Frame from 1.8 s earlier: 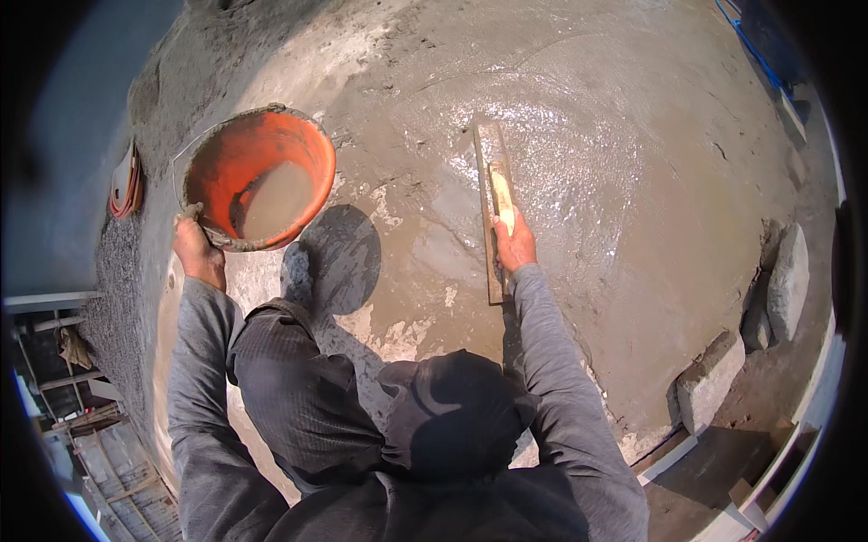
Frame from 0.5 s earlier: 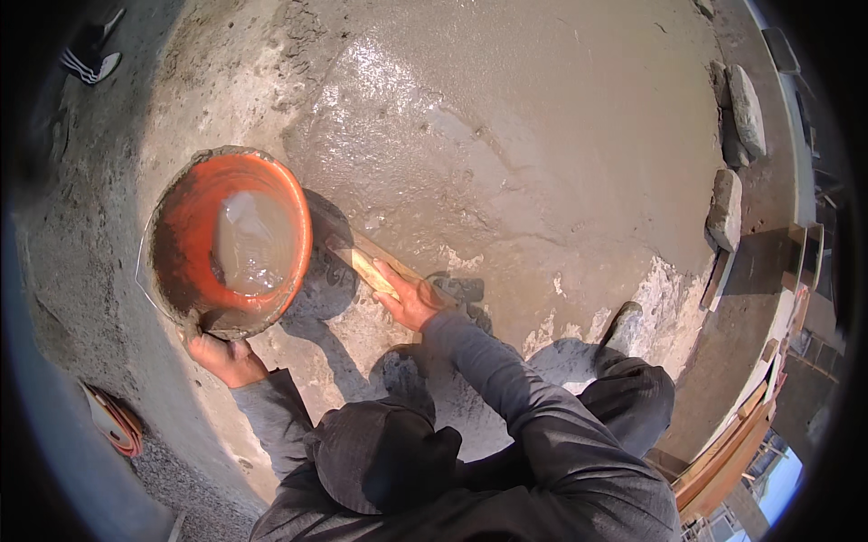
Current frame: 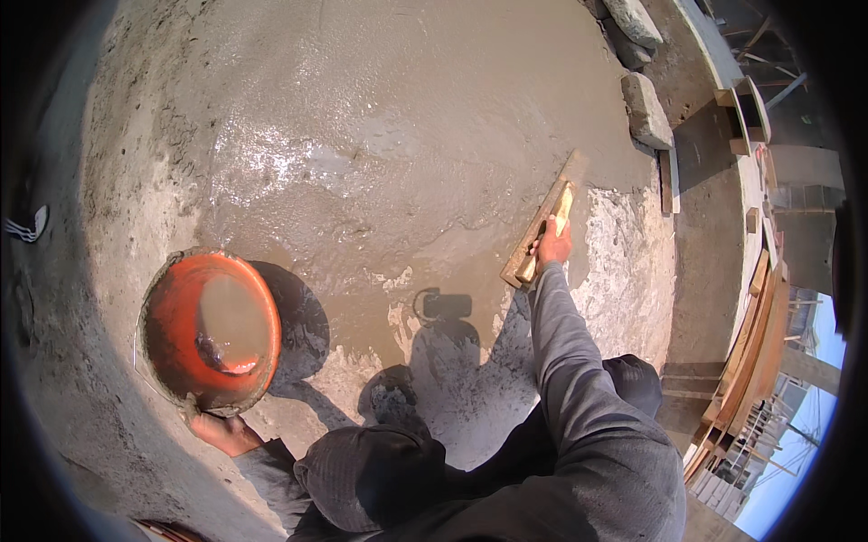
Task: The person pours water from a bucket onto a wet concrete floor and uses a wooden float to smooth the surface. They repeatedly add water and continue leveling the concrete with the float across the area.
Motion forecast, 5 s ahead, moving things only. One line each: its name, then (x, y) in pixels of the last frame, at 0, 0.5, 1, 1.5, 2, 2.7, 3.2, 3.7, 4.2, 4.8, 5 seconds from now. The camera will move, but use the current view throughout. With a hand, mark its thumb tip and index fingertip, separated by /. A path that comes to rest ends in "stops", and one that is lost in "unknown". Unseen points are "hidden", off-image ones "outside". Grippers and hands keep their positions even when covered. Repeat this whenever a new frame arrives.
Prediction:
orange bucket with wire handle: (212, 332) (252, 341) (273, 375) (268, 418) (306, 365) (633, 170) (622, 180) (567, 177) (513, 183) (492, 202) (466, 228)
wooden float: (547, 221) (514, 189) (520, 165) (306, 293) (562, 208) (634, 254) (629, 263) (634, 223) (636, 215) (586, 219) (602, 209)
left hand: (187, 395)/(184, 377) (231, 405)/(227, 389) (267, 439)/(254, 425) (270, 475)/(261, 461) (282, 427)/(266, 408) (628, 162)/(622, 152) (617, 164)/(612, 152) (562, 164)/(557, 150) (496, 178)/(489, 163) (471, 210)/(450, 184) (433, 265)/(408, 238)
right hand: (544, 217)/(550, 214) (517, 210)/(527, 195) (533, 155)/(526, 155) (343, 297)/(328, 268) (582, 240)/(584, 221) (635, 267)/(638, 260) (635, 290)/(641, 271) (634, 255)/(641, 238) (636, 236)/(638, 224) (604, 244)/(603, 225) (613, 232)/(613, 217)

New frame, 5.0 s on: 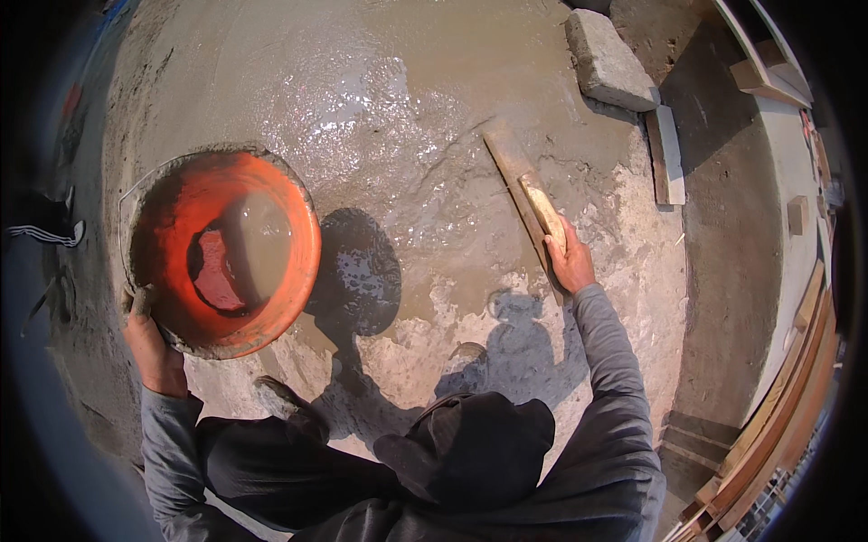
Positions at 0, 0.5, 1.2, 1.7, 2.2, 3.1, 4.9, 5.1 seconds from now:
orange bucket with wire handle: (224, 252) (203, 275) (181, 298) (191, 302) (175, 294) (193, 294) (211, 96) (223, 100)
wooden float: (530, 203) (426, 139) (469, 109) (330, 272) (407, 210) (405, 141) (297, 281) (262, 286)
left hand: (145, 287)/(143, 270) (138, 316)/(135, 300) (122, 347)/(119, 328) (134, 349)/(131, 334) (125, 336)/(127, 322) (147, 345)/(141, 333) (207, 101)/(204, 98) (211, 101)/(210, 98)
right hand: (547, 235)/(555, 214) (457, 140)/(457, 128) (474, 105)/(482, 111) (356, 269)/(352, 254) (430, 240)/(428, 211) (407, 150)/(415, 134) (269, 310)/(288, 314) (233, 300)/(239, 313)

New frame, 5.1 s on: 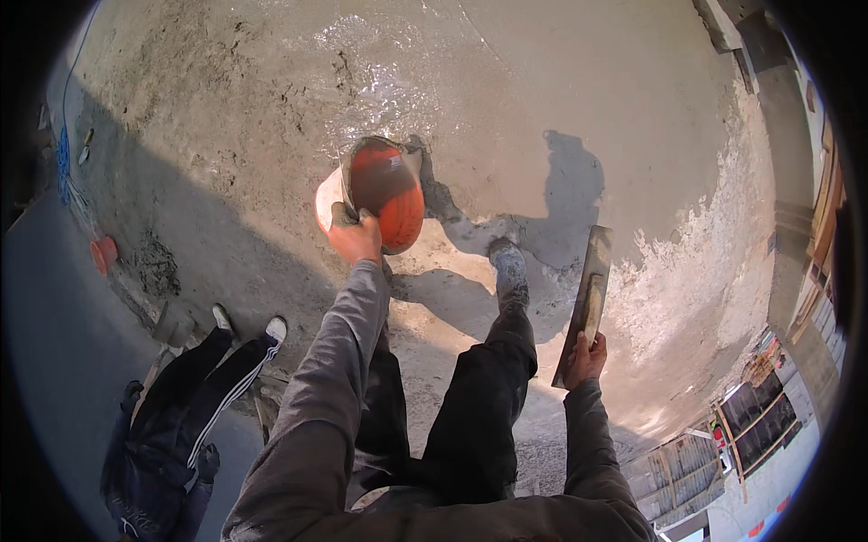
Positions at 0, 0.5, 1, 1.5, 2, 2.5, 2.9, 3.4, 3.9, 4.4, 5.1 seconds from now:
orange bucket with wire handle: (372, 195) (368, 236) (308, 245) (260, 212) (257, 190) (194, 169) (184, 169) (186, 174) (161, 167) (166, 166) (181, 181)
wooden float: (586, 308) (475, 230) (525, 289) (498, 264) (392, 149) (433, 98) (342, 71) (317, 50) (353, 3) (263, 56) (441, 122)
left hand: (359, 209)/(349, 208) (321, 265)/(317, 255) (264, 277)/(259, 262) (215, 235)/(213, 220) (210, 212)/(210, 204) (153, 205)/(150, 192) (144, 202)/(141, 194) (147, 207)/(144, 199) (123, 202)/(122, 194) (133, 196)/(132, 196) (141, 210)/(141, 204)
right hand: (582, 334)/(584, 335) (460, 238)/(454, 241) (522, 285)/(514, 289) (499, 271)/(486, 267) (369, 184)/(380, 189) (440, 102)/(429, 111) (345, 83)/(370, 85) (316, 72)/(340, 69) outside (268, 59)/(284, 58) (434, 137)/(449, 149)

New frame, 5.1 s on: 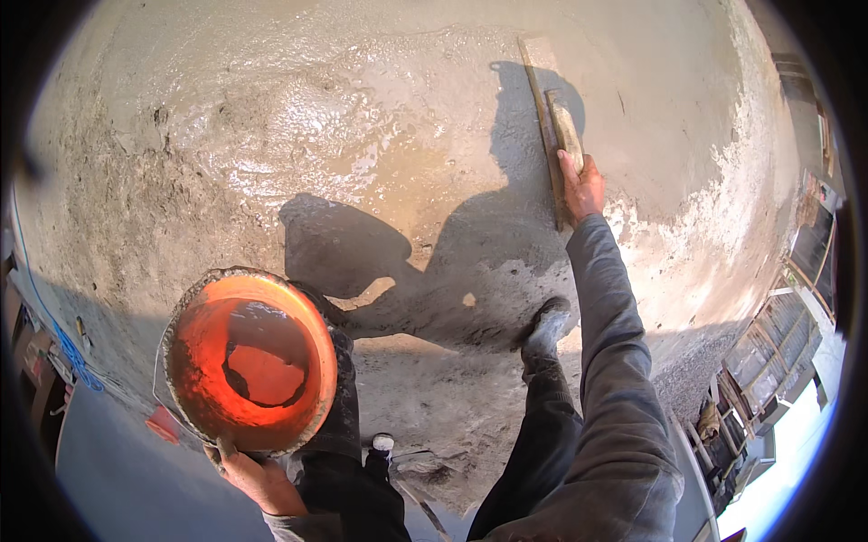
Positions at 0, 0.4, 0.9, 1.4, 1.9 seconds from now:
orange bucket with wire handle: (250, 362) (246, 356) (187, 354) (93, 255) (88, 187)
wooden float: (553, 130) (591, 102) (206, 84) (304, 152) (314, 135)
left hand: (223, 433)/(214, 419) (212, 433)/(200, 413) (184, 425)/(181, 418) (102, 272)/(102, 281) (115, 190)/(107, 197)
right hand: (561, 153)/(572, 160) (623, 97)/(601, 102) (190, 84)/(221, 78) (315, 189)/(343, 182) (311, 148)/(325, 164)

